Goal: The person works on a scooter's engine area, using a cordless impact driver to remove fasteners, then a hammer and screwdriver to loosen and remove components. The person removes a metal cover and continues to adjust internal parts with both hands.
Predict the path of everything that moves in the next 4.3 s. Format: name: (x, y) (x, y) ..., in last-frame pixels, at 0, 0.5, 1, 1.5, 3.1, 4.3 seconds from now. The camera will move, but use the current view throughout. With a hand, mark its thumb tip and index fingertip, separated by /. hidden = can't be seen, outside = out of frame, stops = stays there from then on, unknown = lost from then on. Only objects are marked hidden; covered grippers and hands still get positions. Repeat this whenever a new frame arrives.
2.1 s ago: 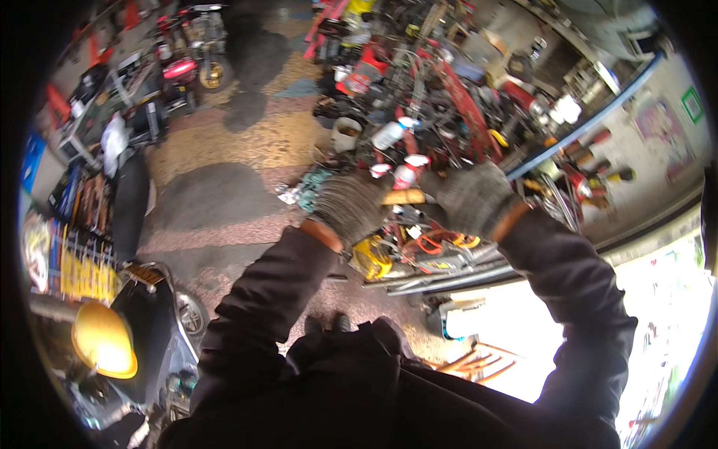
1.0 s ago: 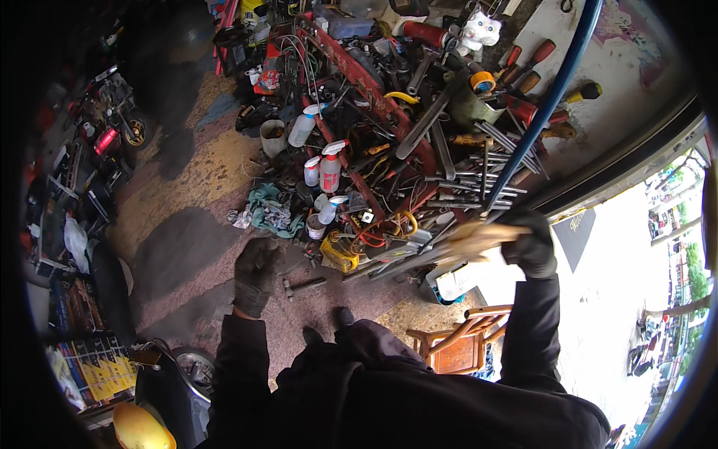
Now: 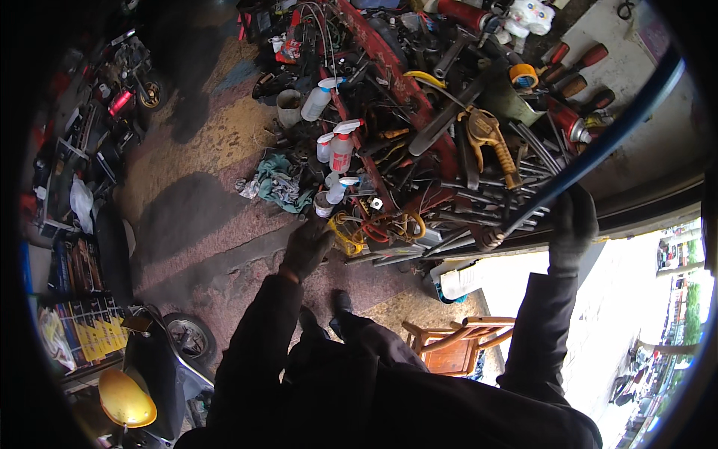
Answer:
long red-handled screwdriver: hidden hidden hidden (258, 427) outside outside
left hand: (332, 232)/(328, 232) (380, 150)/(375, 140) (298, 290)/(282, 264) (307, 438)/(306, 431) outside outside
right hand: (564, 196)/(565, 187) (512, 314)/(508, 313) (370, 319)/(363, 316) (292, 436)/(298, 436) outside outside

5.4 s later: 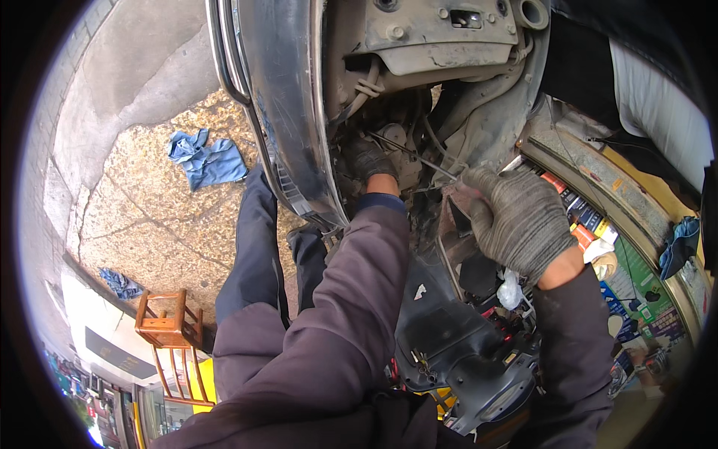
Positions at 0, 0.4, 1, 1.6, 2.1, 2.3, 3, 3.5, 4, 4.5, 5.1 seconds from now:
long red-handled screwdriver: (440, 171) (438, 172) (438, 176) (428, 168) (442, 164) (441, 157) (430, 211) (474, 166) (459, 109) (468, 185) (450, 108)
left hand: (361, 135)/(352, 132) (359, 135)/(351, 131) (358, 136)/(352, 132) (360, 138)/(354, 134) (363, 140)/(359, 137) (358, 140)/(357, 139) (361, 133)/(356, 134) (361, 127)/(349, 131) (355, 129)/(352, 131) (351, 125)/(348, 122) (354, 122)/(350, 122)
right hand: (479, 201)/(473, 179) (476, 198)/(473, 181) (475, 208)/(462, 177) (478, 208)/(461, 182) (486, 190)/(476, 173) (478, 176)/(469, 159) (456, 248)/(455, 226) (521, 202)/(506, 179) (501, 111)/(498, 99) (509, 211)/(500, 195) (496, 114)/(494, 103)

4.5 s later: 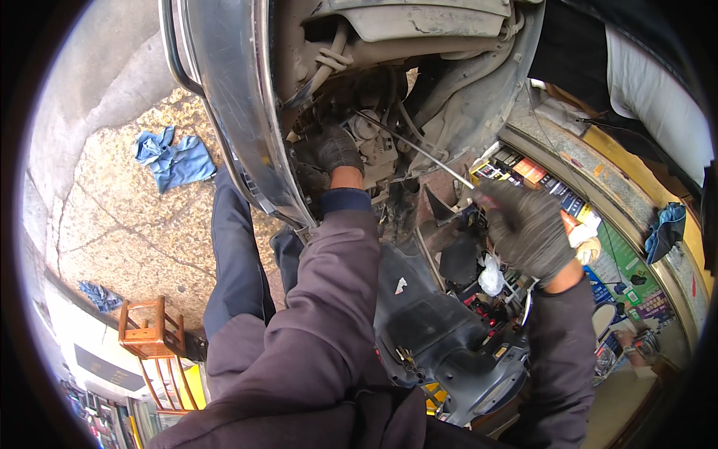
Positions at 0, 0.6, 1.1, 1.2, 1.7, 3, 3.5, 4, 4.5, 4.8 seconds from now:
long red-handled screwdriver: (453, 174) (432, 87) (436, 192) (436, 196) (417, 189) (409, 178) (411, 171) (415, 168) stops
grey metal carburetor with round cap: (365, 127) (344, 120) (372, 135) (374, 139) (374, 140) (462, 171) (438, 154) (437, 149) (429, 150) (436, 153)
left hand: (321, 113)/(318, 111) (324, 110)/(320, 110) (320, 111)/(310, 104) (323, 110)/(310, 105) (325, 111)/(314, 107) (362, 115)/(316, 111) (362, 116)/(309, 125) (363, 118)/(323, 121) (365, 118)/(316, 125) (365, 119)/(327, 119)
right hand: (500, 202)/(489, 185) (487, 93)/(484, 80) (468, 235)/(463, 212) (469, 237)/(463, 213) (443, 229)/(439, 206) (429, 211)/(426, 196) (433, 201)/(430, 190) (440, 197)/(436, 186) stops

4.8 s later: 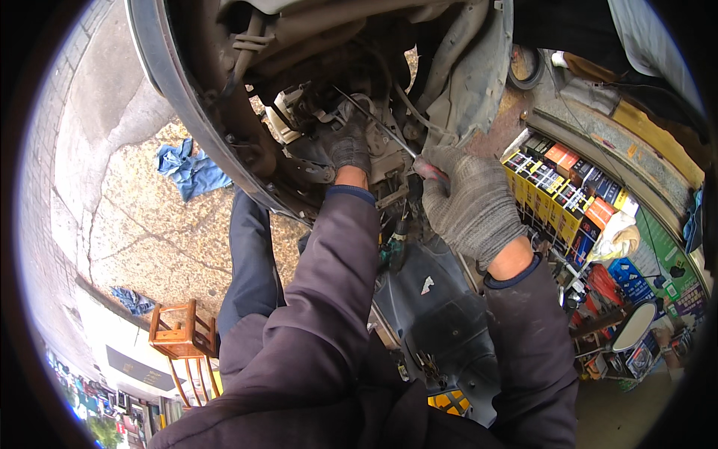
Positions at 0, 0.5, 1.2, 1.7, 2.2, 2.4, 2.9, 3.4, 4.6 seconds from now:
long red-handled screwdriver: (404, 146) (401, 137) (399, 131) (394, 128) (392, 111) (391, 110) (389, 80) (381, 74) (394, 107)
grey metal carburetor with round cap: (356, 110) (355, 108) (357, 108) (358, 105) (352, 98) (352, 96) (348, 97) (352, 97) (354, 102)
left hand: (362, 109)/(327, 114) (365, 107)/(336, 114) (365, 112)/(331, 120) (364, 110)/(332, 109) (357, 98)/(332, 104) (359, 95)/(332, 100) (347, 97)/(328, 105) (348, 93)/(332, 100) (358, 98)/(355, 104)
right hand: (434, 174)/(430, 164) (428, 162)/(429, 155) (426, 156)/(431, 148) (425, 151)/(427, 144) (422, 132)/(428, 131) (425, 128)/(427, 125) (410, 92)/(422, 90) (398, 84)/(415, 81) (412, 117)/(421, 106)

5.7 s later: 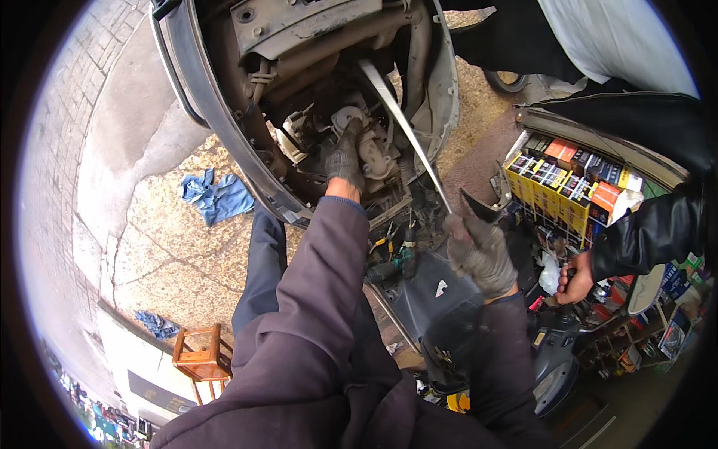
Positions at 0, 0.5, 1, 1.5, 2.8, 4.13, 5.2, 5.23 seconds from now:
long red-handled screwdriver: (438, 189) (412, 229) (391, 274) (369, 285) (412, 274) hidden hidden hidden
left hand: (355, 124)/(345, 128) (368, 128)/(363, 129) (375, 140)/(370, 141) (369, 139)/(371, 139) (346, 123)/(351, 124) (352, 150)/(351, 154) (347, 156)/(348, 147) (346, 154)/(349, 146)
right hand: (449, 241)/(446, 225) (404, 279)/(410, 272) (381, 318)/(386, 317) (363, 316)/(362, 320) (389, 291)/(393, 293) (378, 144)/(387, 126) (338, 139)/(369, 100) (337, 138)/(369, 100)

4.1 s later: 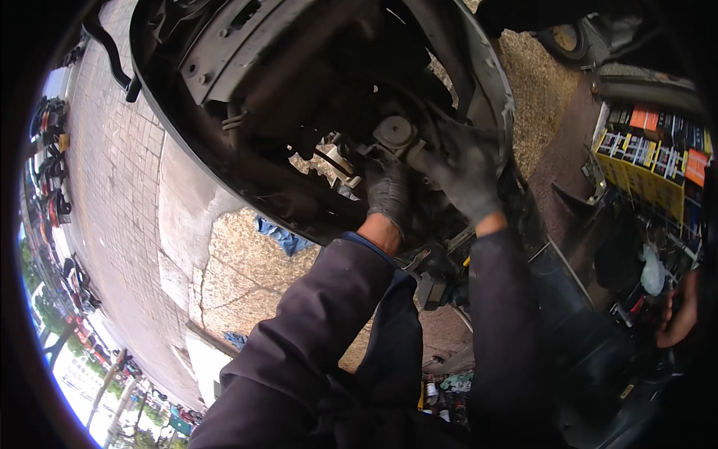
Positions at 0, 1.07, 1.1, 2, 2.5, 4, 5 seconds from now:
grey metal carburetor with round cap: (394, 136) (405, 141) (404, 141) (401, 147) (399, 148) (414, 149) hidden
left hand: (406, 166)/(406, 170) (400, 174)/(401, 162) (398, 172)/(402, 161) (406, 173)/(400, 181) (399, 169)/(402, 174) (382, 148)/(372, 150) (404, 147)/(397, 141)
right hand: (424, 155)/(433, 130) (376, 158)/(404, 104) (374, 157)/(403, 103) (434, 160)/(447, 153) (405, 180)/(416, 154) (416, 162)/(415, 139) (375, 136)/(373, 128)

